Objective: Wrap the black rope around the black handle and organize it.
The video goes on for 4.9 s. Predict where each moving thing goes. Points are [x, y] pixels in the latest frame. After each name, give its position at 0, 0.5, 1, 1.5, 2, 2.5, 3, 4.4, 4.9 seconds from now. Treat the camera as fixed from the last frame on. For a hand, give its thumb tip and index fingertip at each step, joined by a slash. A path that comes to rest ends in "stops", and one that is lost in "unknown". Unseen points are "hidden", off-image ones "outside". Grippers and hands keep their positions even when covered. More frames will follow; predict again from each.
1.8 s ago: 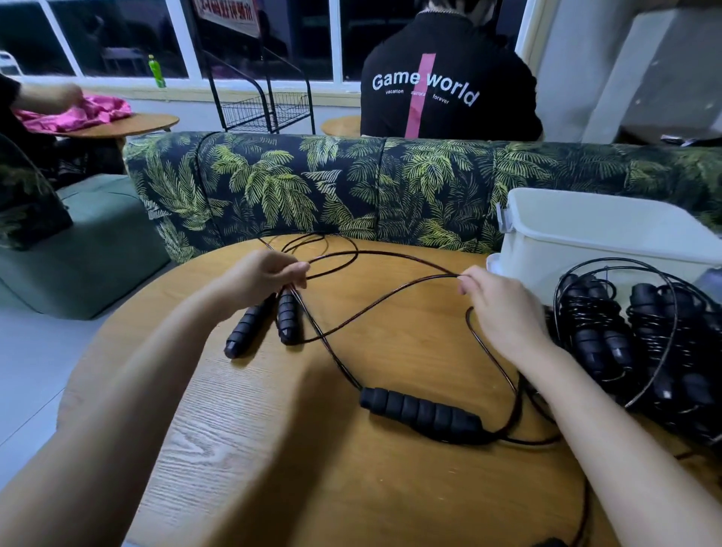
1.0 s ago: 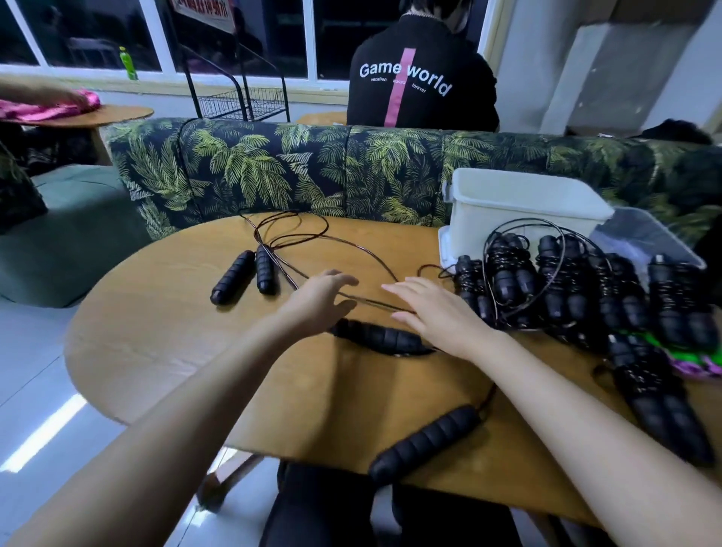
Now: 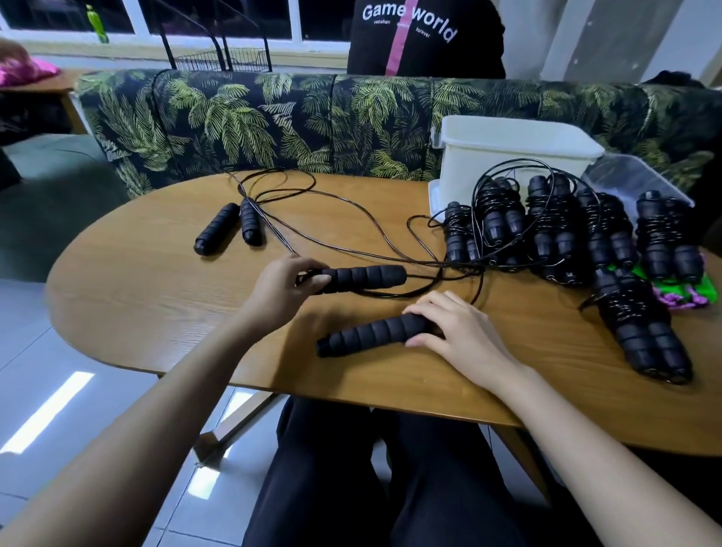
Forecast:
black jump rope with foam handles: [363, 305] [356, 315] [352, 316] [354, 317] [335, 304] [348, 289] [347, 288] [348, 287] [383, 302]
left hand: [324, 278]/[325, 270] [345, 340]/[344, 297] [338, 337]/[341, 308] [338, 339]/[337, 317] [316, 330]/[307, 309] [333, 308]/[333, 285] [336, 305]/[336, 292] [336, 312]/[334, 272] [358, 325]/[363, 265]
right hand: [406, 339]/[403, 313] [385, 339]/[399, 310] [416, 322]/[415, 320] [419, 321]/[417, 317] [427, 309]/[434, 306] [448, 302]/[458, 304] [375, 337]/[393, 345] [422, 313]/[425, 323] [419, 285]/[429, 301]

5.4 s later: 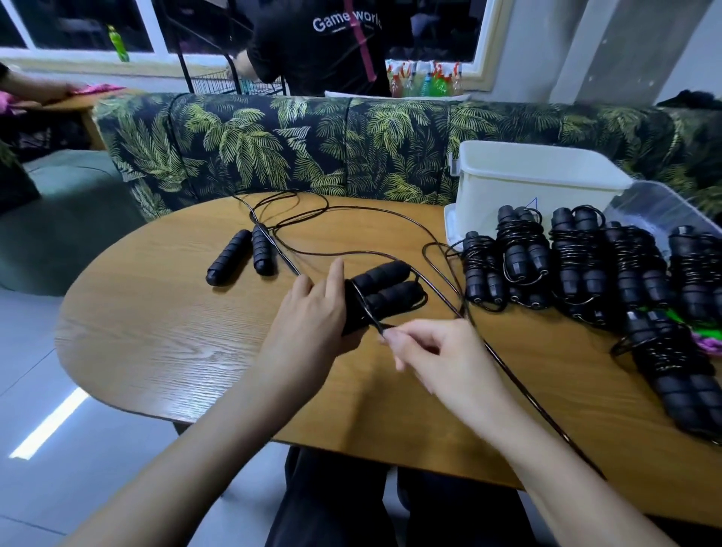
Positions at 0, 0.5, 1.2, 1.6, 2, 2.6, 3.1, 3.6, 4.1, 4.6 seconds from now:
black jump rope with foam handles: [372, 297] [407, 308] [402, 270] [404, 255] [397, 258] [405, 317] [380, 282] [412, 298] [375, 257] [373, 264]
left hand: [351, 340]/[328, 266] [401, 348]/[385, 277] [410, 286]/[380, 255] [414, 276]/[382, 238] [399, 284]/[380, 226] [406, 356]/[386, 268] [400, 312]/[354, 271] [424, 329]/[394, 272] [385, 288]/[354, 234] [380, 293]/[355, 237]
right hand: [386, 328]/[402, 373] [401, 344]/[390, 343] [425, 319]/[423, 324] [408, 352]/[403, 303] [441, 320]/[454, 343] [393, 266]/[407, 282] [426, 344]/[424, 350] [434, 339]/[427, 336] [446, 337]/[455, 338] [445, 346]/[441, 360]

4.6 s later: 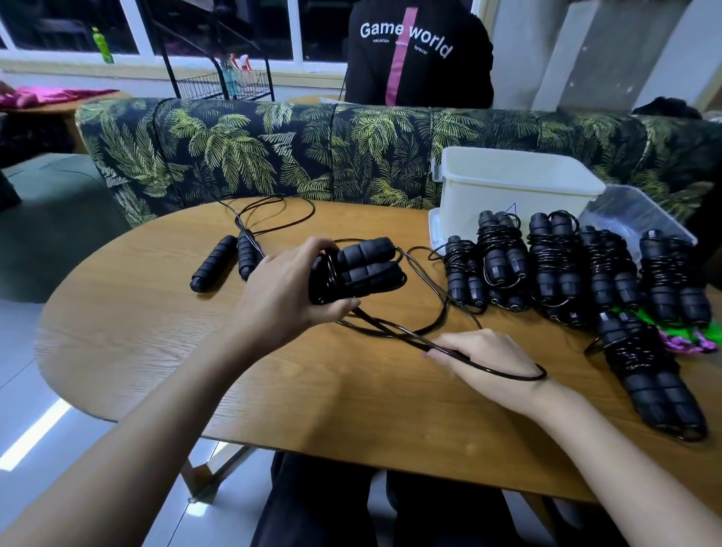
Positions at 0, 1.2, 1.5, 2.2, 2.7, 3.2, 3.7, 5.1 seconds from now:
black jump rope with foam handles: [353, 271] [374, 211] [356, 207] [360, 189] [362, 174] [318, 147] [336, 118] [408, 285]
left hand: [359, 300]/[336, 245] [385, 227]/[363, 190] [363, 218]/[336, 189] [367, 207]/[342, 172] [368, 190]/[345, 150] [333, 163]/[299, 125] [350, 140]/[317, 90] [407, 325]/[382, 256]
right hand: [425, 349]/[421, 363] [433, 273]/[432, 284] [418, 319]/[392, 311] [378, 257]/[387, 236] [424, 223]/[409, 238] [490, 187]/[476, 199] [445, 252]/[449, 258] [387, 234]/[408, 252]

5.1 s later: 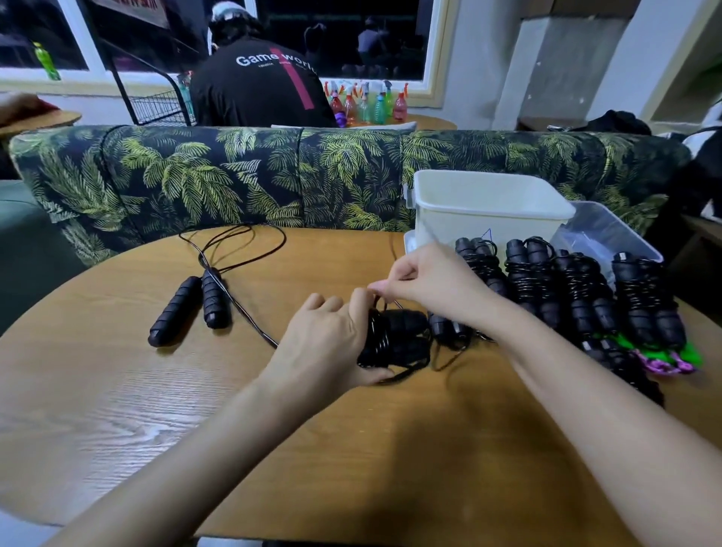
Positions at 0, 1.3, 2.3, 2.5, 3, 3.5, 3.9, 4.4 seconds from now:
black jump rope with foam handles: [389, 337] [365, 316] [436, 334] [432, 336] [417, 337] [415, 339] [469, 325] [541, 320]
left hand: [391, 379]/[360, 307] [400, 355]/[344, 294] [380, 364]/[370, 328] [340, 357]/[355, 303] [405, 347]/[397, 310] [411, 360]/[392, 321] [373, 393]/[322, 312] [247, 303]/[255, 294]
right hand: [364, 283]/[388, 301] [374, 335]/[387, 289] [456, 334]/[433, 326] [435, 333]/[432, 319] [435, 333]/[412, 327] [391, 390]/[382, 315] [447, 365]/[446, 301] [510, 359]/[518, 293]

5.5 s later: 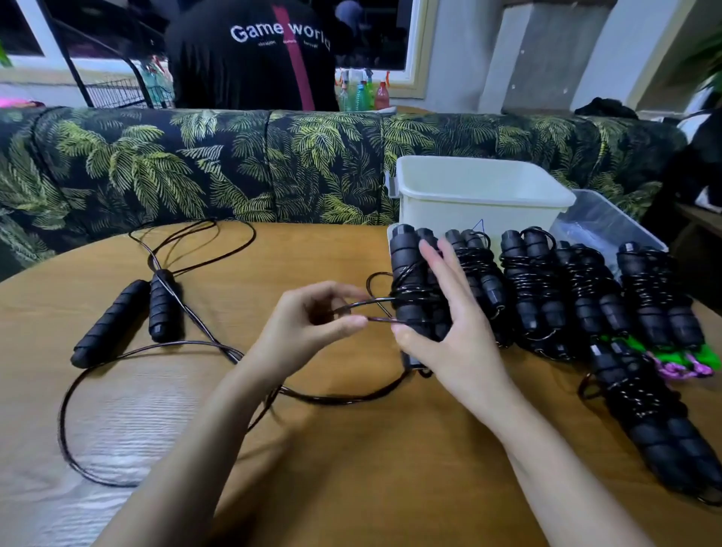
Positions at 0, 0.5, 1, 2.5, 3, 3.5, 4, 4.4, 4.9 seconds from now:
black jump rope with foam handles: [417, 295] [411, 312] [388, 323] [371, 320] [372, 320] [386, 320] [369, 321] [362, 324] [368, 328]
left hand: [373, 315]/[367, 299] [376, 322]/[366, 346] [374, 321]/[368, 293] [356, 328]/[338, 276] [363, 322]/[343, 274] [365, 325]/[354, 276] [362, 315]/[356, 288] [369, 323]/[342, 289] [353, 317]/[341, 290]
right hand: [393, 328]/[416, 243] [389, 341]/[409, 260] [382, 351]/[393, 285] [394, 333]/[388, 289] [370, 346]/[387, 288] [373, 347]/[393, 285] [368, 343]/[378, 290] [355, 355]/[377, 290] [372, 343]/[386, 287]

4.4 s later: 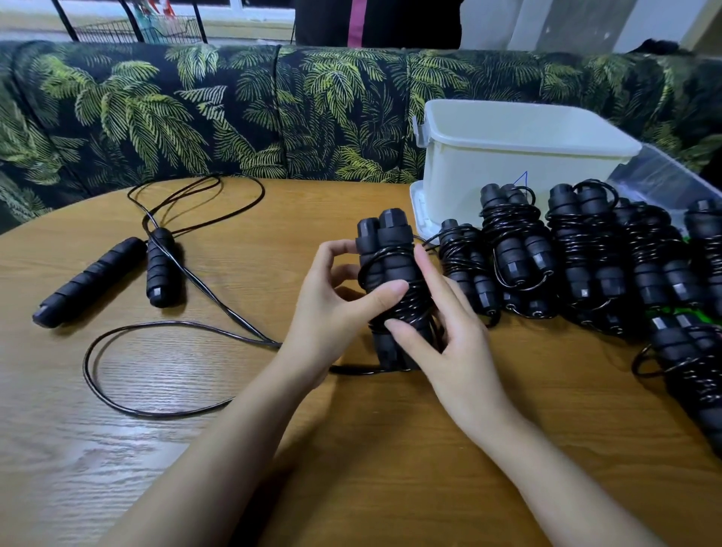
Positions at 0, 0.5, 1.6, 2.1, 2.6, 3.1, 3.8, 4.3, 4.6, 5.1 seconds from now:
black jump rope with foam handles: [395, 289] [402, 293] [429, 297] [416, 295] [409, 302] [405, 301] [404, 292] [416, 287] [428, 289] [412, 289]
left hand: [405, 287]/[370, 248] [386, 280]/[369, 249] [412, 305]/[407, 252] [397, 294]/[371, 233] [409, 298]/[375, 245] [397, 290]/[367, 256] [385, 275]/[366, 247] [400, 294]/[379, 243] [408, 306]/[394, 245] [396, 283]/[365, 228]
right hand: [386, 323]/[414, 248] [408, 310]/[423, 246] [395, 324]/[448, 245] [396, 330]/[432, 247] [386, 332]/[424, 254] [396, 330]/[420, 263] [421, 302]/[436, 248] [420, 313]/[439, 252] [401, 326]/[457, 252] [389, 319]/[421, 251]

